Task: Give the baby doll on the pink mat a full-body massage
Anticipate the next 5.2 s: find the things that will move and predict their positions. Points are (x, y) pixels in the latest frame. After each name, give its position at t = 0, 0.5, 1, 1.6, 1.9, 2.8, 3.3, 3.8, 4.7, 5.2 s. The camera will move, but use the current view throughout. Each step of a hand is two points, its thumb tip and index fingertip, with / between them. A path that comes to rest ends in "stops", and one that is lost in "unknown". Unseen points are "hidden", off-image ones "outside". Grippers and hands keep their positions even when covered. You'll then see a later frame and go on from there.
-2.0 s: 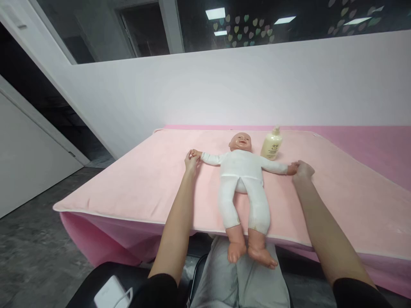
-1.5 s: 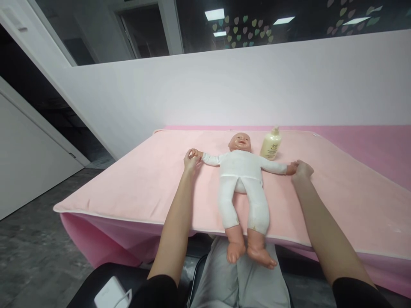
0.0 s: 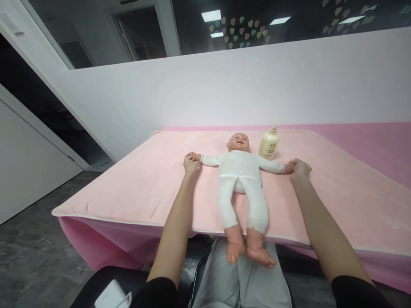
left hand: (201, 163)/(193, 154) (199, 164)/(195, 158) (199, 162)/(192, 151) (197, 158)/(194, 149) (222, 159)/(225, 157) (212, 155)/(212, 156) (220, 155)/(216, 148) unknown

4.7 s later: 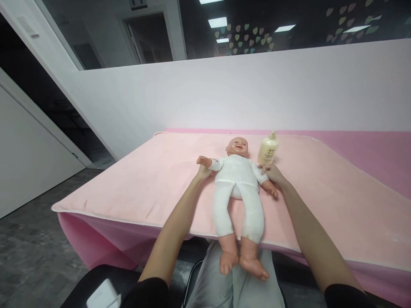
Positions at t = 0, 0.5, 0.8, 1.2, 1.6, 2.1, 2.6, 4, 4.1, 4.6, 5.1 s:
right hand: (261, 174)/(263, 173) (256, 169)/(254, 162) (254, 162)/(254, 164) (252, 162)/(253, 166) (253, 168)/(252, 164) (257, 165)/(255, 161) (251, 163)/(252, 165) (256, 163)/(254, 155) (254, 164)/(253, 160) (251, 163)/(251, 165) (255, 171)/(255, 167)

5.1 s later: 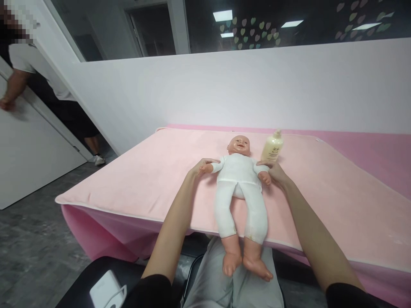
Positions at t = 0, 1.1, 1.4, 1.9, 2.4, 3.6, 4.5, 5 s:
left hand: (215, 169)/(217, 164) (223, 157)/(220, 163) (223, 159)/(222, 161) (216, 171)/(218, 167) (220, 165)/(221, 162) (217, 168)/(220, 164) (223, 158)/(221, 164) (222, 157)/(221, 161)
right hand: (259, 169)/(258, 165) (255, 160)/(255, 164) (256, 161)/(256, 165) (266, 173)/(262, 173) (259, 166)/(257, 164) (264, 171)/(260, 170) (255, 163)/(255, 164) (256, 162)/(255, 163)

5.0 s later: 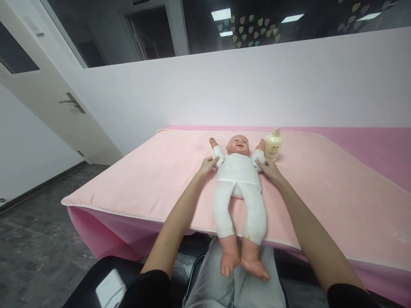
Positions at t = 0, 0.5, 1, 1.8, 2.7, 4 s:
left hand: (221, 157)/(220, 160) (218, 167)/(218, 164) (216, 167)/(219, 163) (221, 157)/(218, 165) (218, 170)/(222, 164) (222, 157)/(218, 164)
right hand: (255, 161)/(255, 162) (260, 168)/(255, 165) (261, 169)/(255, 163) (254, 159)/(255, 164) (260, 171)/(253, 167) (255, 160)/(254, 163)

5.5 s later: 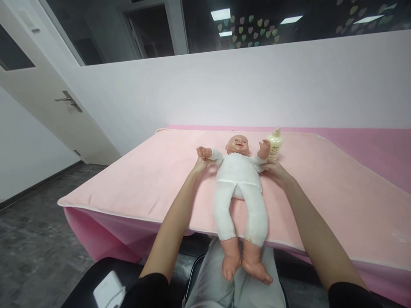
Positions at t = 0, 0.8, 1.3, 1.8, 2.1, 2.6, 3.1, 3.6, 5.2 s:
left hand: (217, 161)/(216, 156) (219, 161)/(218, 157) (215, 171)/(218, 167) unknown
right hand: (259, 166)/(256, 161) (256, 166)/(256, 162) (262, 172)/(257, 169) (254, 163)/(254, 165) (252, 162)/(253, 166) (260, 171)/(258, 169) (257, 168)/(254, 164) (252, 162)/(254, 165) (285, 154)/(287, 158)

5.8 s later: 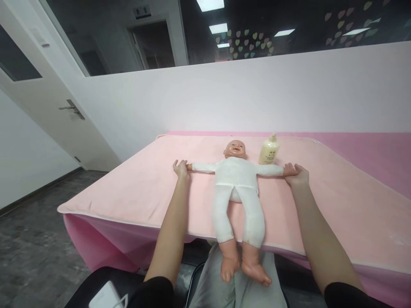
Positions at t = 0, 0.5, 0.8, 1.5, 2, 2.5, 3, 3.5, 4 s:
left hand: (187, 162)/(178, 160) (181, 161)/(174, 158) (183, 158)/(178, 155) (189, 161)/(189, 157) (212, 166)/(216, 162) (216, 168)/(221, 166) (215, 167)/(218, 166) (216, 187)/(220, 186) (236, 263)/(219, 243)
right hand: (293, 166)/(294, 164) (304, 169)/(307, 167) (304, 166)/(307, 164) (289, 170)/(290, 166) (290, 172)/(289, 166) (288, 173)/(284, 167) (285, 172)/(283, 167) unknown

